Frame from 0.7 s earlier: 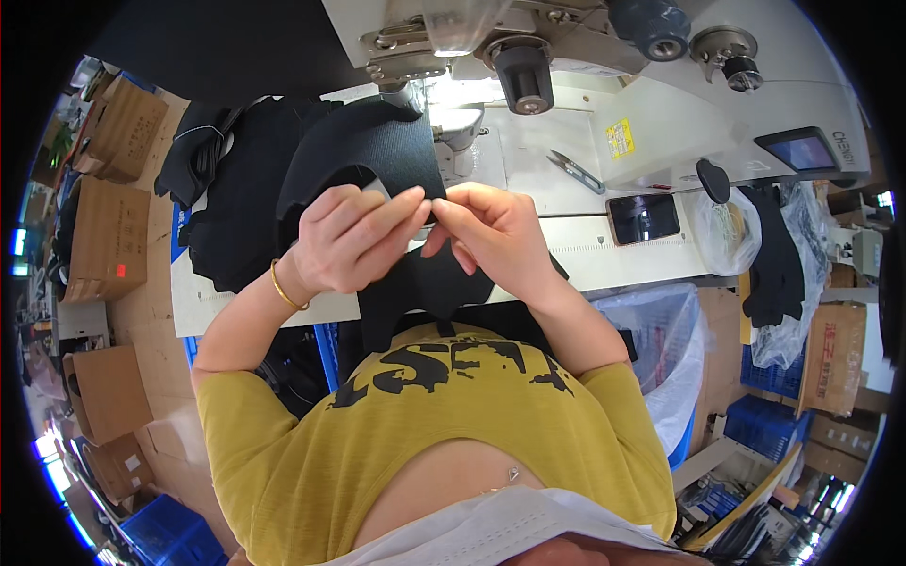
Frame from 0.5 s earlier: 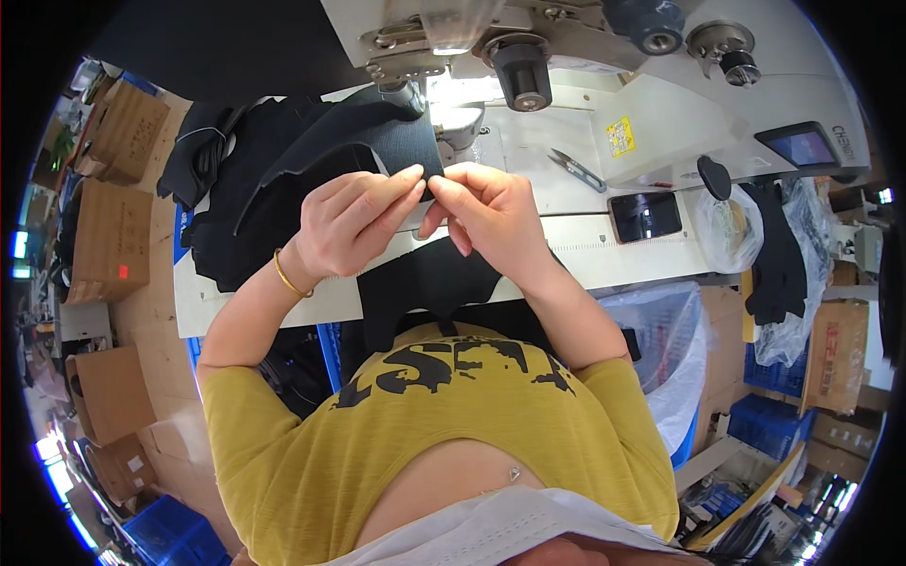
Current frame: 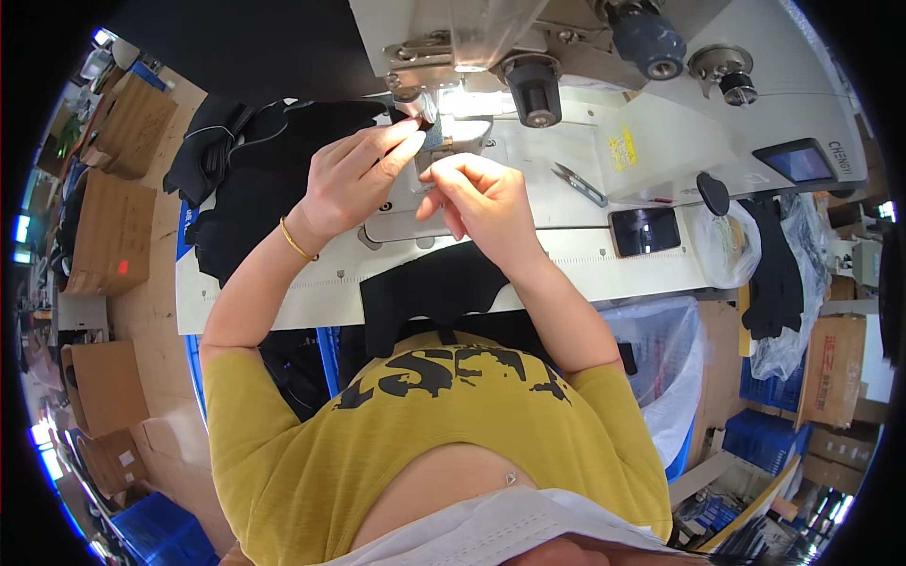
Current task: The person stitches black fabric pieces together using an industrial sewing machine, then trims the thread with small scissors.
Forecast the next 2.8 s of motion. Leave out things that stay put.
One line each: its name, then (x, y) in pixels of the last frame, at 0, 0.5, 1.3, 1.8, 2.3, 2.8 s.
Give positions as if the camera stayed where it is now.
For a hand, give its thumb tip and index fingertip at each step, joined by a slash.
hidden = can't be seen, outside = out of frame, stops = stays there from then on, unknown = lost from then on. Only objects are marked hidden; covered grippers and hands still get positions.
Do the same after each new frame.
black fabric piece: (266, 198) (266, 198) (306, 185) (393, 225) (392, 211) (411, 205)
left hand: (392, 157)/(415, 136) (394, 130)/(405, 116) (316, 114)/(305, 111) (387, 153)/(384, 155) (418, 124)/(416, 125) (397, 200)/(395, 158)
right hand: (436, 171)/(423, 187) (417, 187)/(407, 202) (380, 257)/(364, 244) (416, 207)/(415, 212) (417, 170)/(410, 176) (445, 192)/(433, 208)

